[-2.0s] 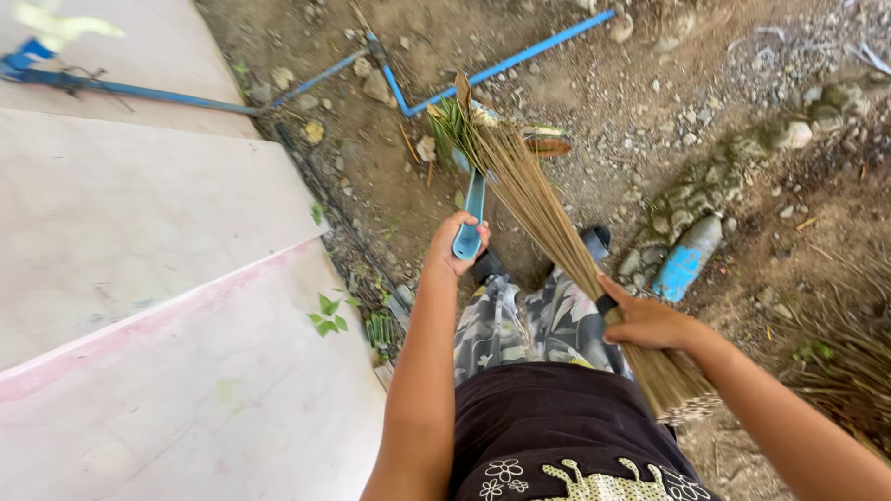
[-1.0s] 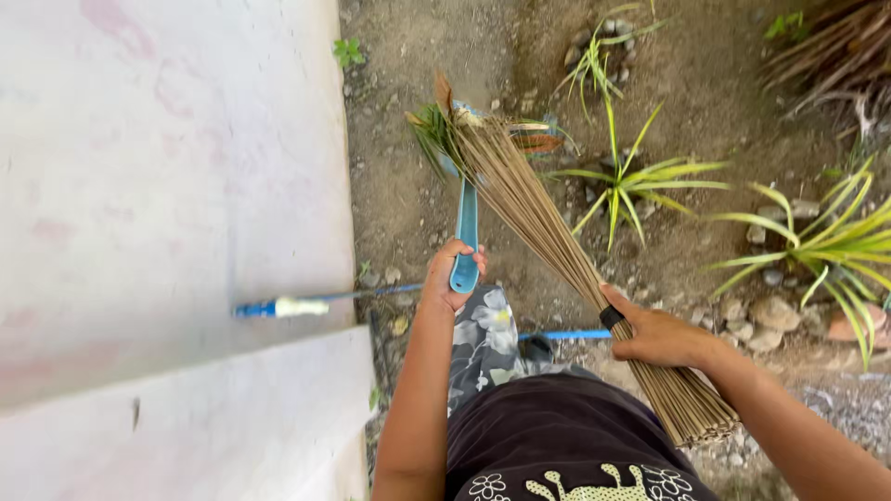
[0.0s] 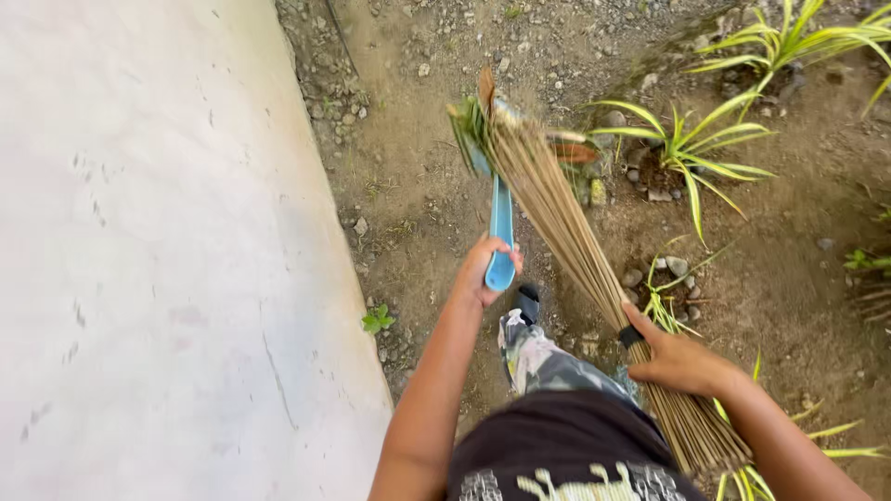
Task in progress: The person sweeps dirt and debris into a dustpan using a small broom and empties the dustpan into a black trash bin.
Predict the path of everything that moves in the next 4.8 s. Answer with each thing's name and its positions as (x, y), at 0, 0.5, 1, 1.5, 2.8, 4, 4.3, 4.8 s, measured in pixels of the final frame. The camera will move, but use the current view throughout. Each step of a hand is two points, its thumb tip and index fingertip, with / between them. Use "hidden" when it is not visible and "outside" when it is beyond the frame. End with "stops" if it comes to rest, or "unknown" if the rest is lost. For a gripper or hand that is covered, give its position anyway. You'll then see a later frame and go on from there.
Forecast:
blue long-handled dustpan: (501, 188) outside outside outside outside outside outside outside
stick broom with black band: (601, 285) (568, 35) outside outside outside outside outside outside
clump of leaves and litter: (501, 132) outside outside outside hidden hidden hidden hidden
left hand: (506, 248)/(502, 236) (496, 2)/outside outside outside outside outside outside outside
right hand: (634, 374)/(630, 297) (574, 101)/(594, 53) outside outside outside outside outside outside

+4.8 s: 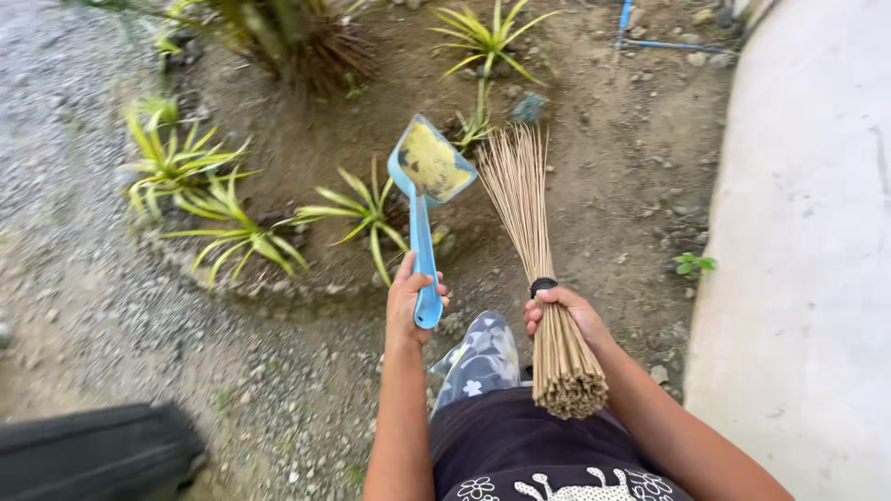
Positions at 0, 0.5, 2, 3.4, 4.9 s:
blue long-handled dustpan: (419, 205) (545, 69) outside outside outside
stick broom with black band: (539, 264) (637, 82) outside outside outside
left hand: (428, 280)/(414, 254) (551, 107)/(551, 98) outside outside outside
right hand: (543, 293)/(535, 302) (632, 96)/(626, 102) outside outside outside

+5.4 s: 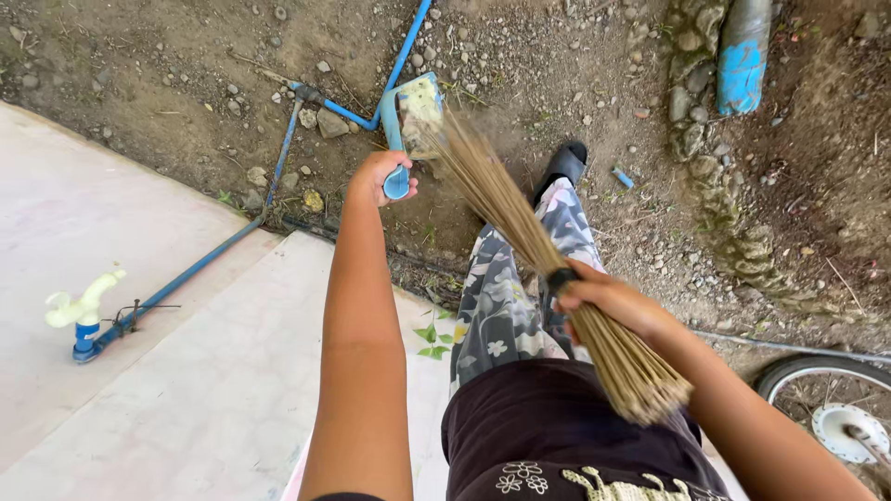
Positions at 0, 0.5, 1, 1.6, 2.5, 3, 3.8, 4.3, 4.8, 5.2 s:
blue long-handled dustpan: (400, 128) (398, 150) (435, 236) (470, 308) (472, 322) (500, 292) outside outside outside outside
stick broom with black band: (543, 255) (548, 256) (646, 194) (636, 289) (647, 313) (693, 278) outside outside hidden hidden
small blue and white wrapper: (484, 170) (484, 170) (484, 170) (485, 258) (465, 316) (489, 274) outside outside outside outside
left hand: (409, 161)/(408, 164) (412, 176)/(410, 178) (452, 302)/(452, 291) (470, 326)/(470, 326) (483, 327)/(485, 324) (507, 337)/(511, 331) outside outside outside outside
right hand: (563, 298)/(552, 258) (581, 300)/(559, 259) (691, 237)/(662, 181) (681, 326)/(646, 270) (702, 346)/(659, 293) (749, 312)/(702, 266) outside outside unknown

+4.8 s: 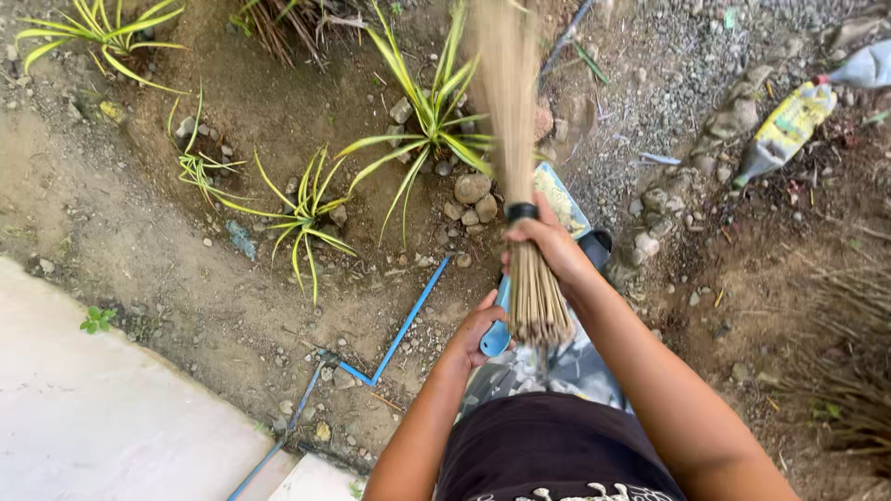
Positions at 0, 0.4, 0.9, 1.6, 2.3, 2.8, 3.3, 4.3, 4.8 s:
blue long-handled dustpan: (554, 209) (568, 173) (566, 183) (572, 212) (566, 221) (597, 185) (634, 138) outside outside
stick broom with black band: (519, 181) (550, 122) (658, 121) (712, 190) (746, 168) (848, 143) (890, 54) outside outside
small blue and white wrapper: (523, 231) (540, 201) (562, 162) (566, 194) (558, 208) (583, 174) (612, 136) outside outside
left hand: (506, 317)/(494, 290) (531, 270)/(519, 255) (554, 262)/(538, 240) (554, 271)/(545, 257) (546, 270)/(539, 259) (569, 240)/(563, 228) (600, 197)/(592, 191) (637, 11)/(629, 17) outside
right hand: (516, 233)/(521, 187) (532, 179)/(542, 145) (671, 168)/(663, 139) (734, 223)/(722, 203) (759, 176)/(736, 174) (860, 154)/(833, 147) outside/(879, 69) outside outside

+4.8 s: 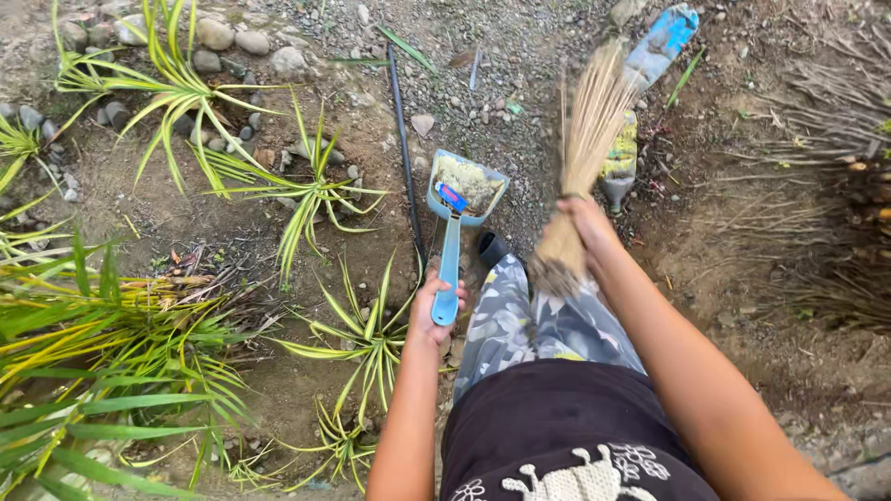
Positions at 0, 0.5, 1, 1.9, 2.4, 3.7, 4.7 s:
blue long-handled dustpan: (455, 220) (483, 178) (514, 119) (472, 161) (394, 198) (427, 145) (429, 87)
stick broom with black band: (579, 178) (738, 154) (781, 125) (679, 98) (586, 187) outside outside
small blue and white wrapper: (451, 196) (486, 155) (515, 94) (463, 133) (380, 176) (404, 127) (407, 76)
left hand: (446, 285)/(445, 272) (458, 239)/(459, 231) (488, 188)/(486, 180) (475, 248)/(475, 232) (415, 294)/(411, 271) (475, 216)/(479, 202) (486, 141)/(479, 141)
right hand: (558, 203)/(559, 202) (699, 188)/(716, 176) (764, 161)/(767, 149) (701, 113)/(679, 115) (597, 188)/(584, 194) outside outside

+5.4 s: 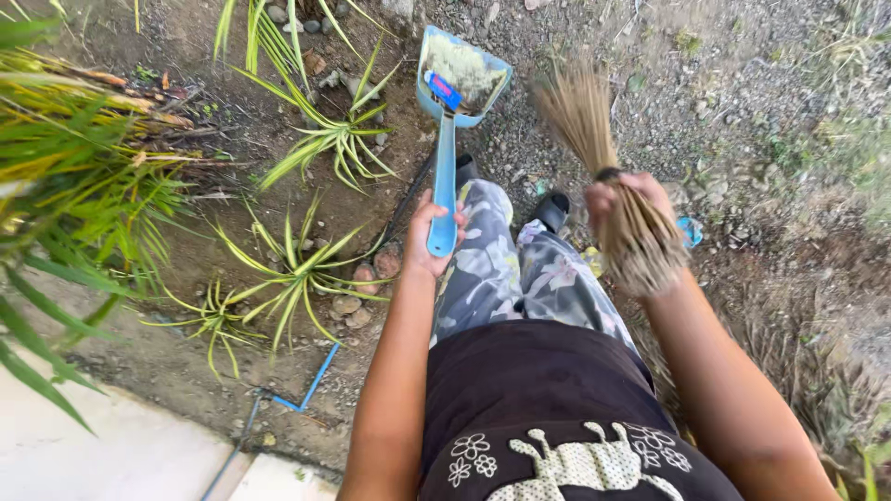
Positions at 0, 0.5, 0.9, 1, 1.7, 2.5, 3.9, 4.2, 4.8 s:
blue long-handled dustpan: (448, 122) (428, 56) (438, 51) (444, 46) (482, 57) (501, 35) (454, 18) (443, 69) (418, 106)
stick broom with black band: (606, 167) (523, 171) (608, 197) (582, 166) (655, 47) outside (384, 11) (257, 42) (285, 120)
small blue and white wrapper: (444, 90) (429, 24) (442, 18) (448, 15) (477, 24) outside hidden hidden (394, 102)
left hand: (444, 210)/(443, 192) (406, 140)/(408, 128) (405, 127)/(411, 117) (407, 130)/(413, 118) (472, 148)/(470, 134) (505, 137)/(495, 123) (541, 98)/(538, 86) (527, 138)/(510, 126) (470, 167)/(470, 157)
right hand: (628, 178)/(614, 189) (534, 174)/(517, 179) (588, 200)/(578, 205) (572, 169)/(566, 171) (676, 75)/(651, 88) outside (423, 4)/(407, 25) (257, 58)/(270, 85) (292, 135)/(294, 144)

